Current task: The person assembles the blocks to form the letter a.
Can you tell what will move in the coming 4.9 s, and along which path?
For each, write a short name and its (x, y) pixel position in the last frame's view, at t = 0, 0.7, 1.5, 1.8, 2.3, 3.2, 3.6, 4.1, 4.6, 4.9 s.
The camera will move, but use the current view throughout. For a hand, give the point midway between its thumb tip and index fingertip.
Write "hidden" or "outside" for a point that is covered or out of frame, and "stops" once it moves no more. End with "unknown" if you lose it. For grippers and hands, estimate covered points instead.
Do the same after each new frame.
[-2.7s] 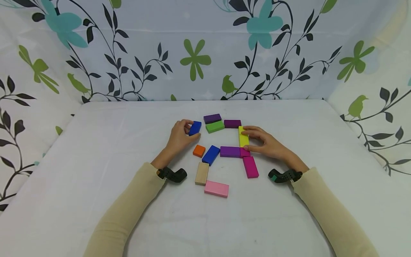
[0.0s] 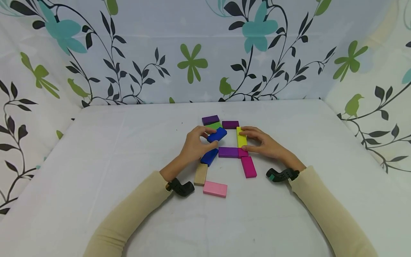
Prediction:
blue rectangular block: (217, 135) (229, 146) (235, 155) (238, 159) (243, 170) (243, 193) (243, 194) (239, 189) stops
left hand: (213, 137) (225, 149) (232, 159) (234, 163) (238, 174) (238, 196) (238, 196) (234, 191) stops

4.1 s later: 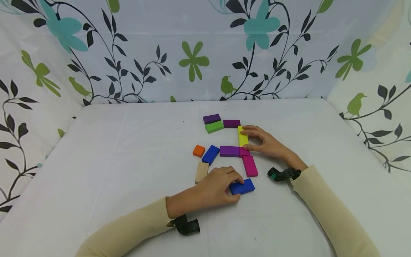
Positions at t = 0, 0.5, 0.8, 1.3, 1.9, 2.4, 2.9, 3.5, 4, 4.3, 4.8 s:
left hand: (238, 189) (236, 190) (236, 191) (237, 194) (234, 180) (225, 168) (212, 157) (202, 150) (198, 151) stops

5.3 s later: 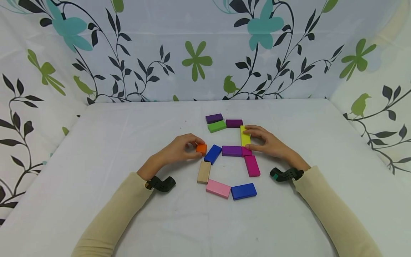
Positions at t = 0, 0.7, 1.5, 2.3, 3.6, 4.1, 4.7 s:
small orange square block: (202, 149) (205, 148) (213, 153) (225, 160) (250, 171) (258, 177) (259, 178)
left hand: (199, 150) (202, 149) (211, 154) (222, 161) (248, 173) (255, 178) (257, 179)

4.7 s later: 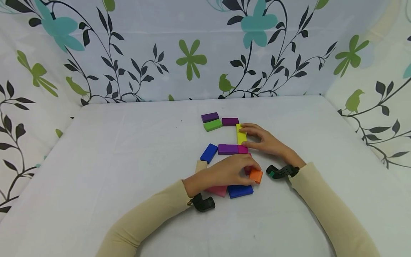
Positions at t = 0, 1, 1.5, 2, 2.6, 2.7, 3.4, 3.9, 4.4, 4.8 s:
left hand: (254, 177) (253, 181) (252, 182) (247, 168) (232, 150) (229, 148) (216, 131) (207, 123) (205, 119) (204, 117)

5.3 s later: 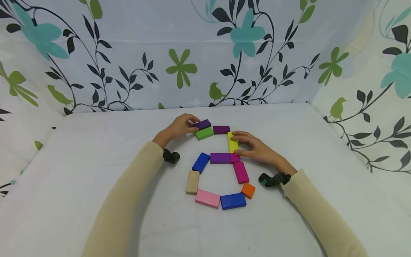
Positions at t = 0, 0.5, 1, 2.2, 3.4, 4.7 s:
dark purple rectangular block: (202, 124) (201, 125) (199, 126) (196, 126) (212, 137) (238, 154)
left hand: (195, 126) (194, 126) (191, 126) (187, 127) (203, 136) (226, 151)

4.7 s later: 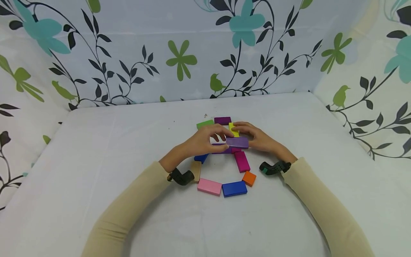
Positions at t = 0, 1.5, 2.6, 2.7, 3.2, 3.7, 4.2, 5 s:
dark purple rectangular block: (238, 143) (262, 172) (267, 188) stops
left hand: (226, 141) (250, 170) (257, 184) (257, 184) (258, 184) (256, 184) (255, 179) (232, 152)

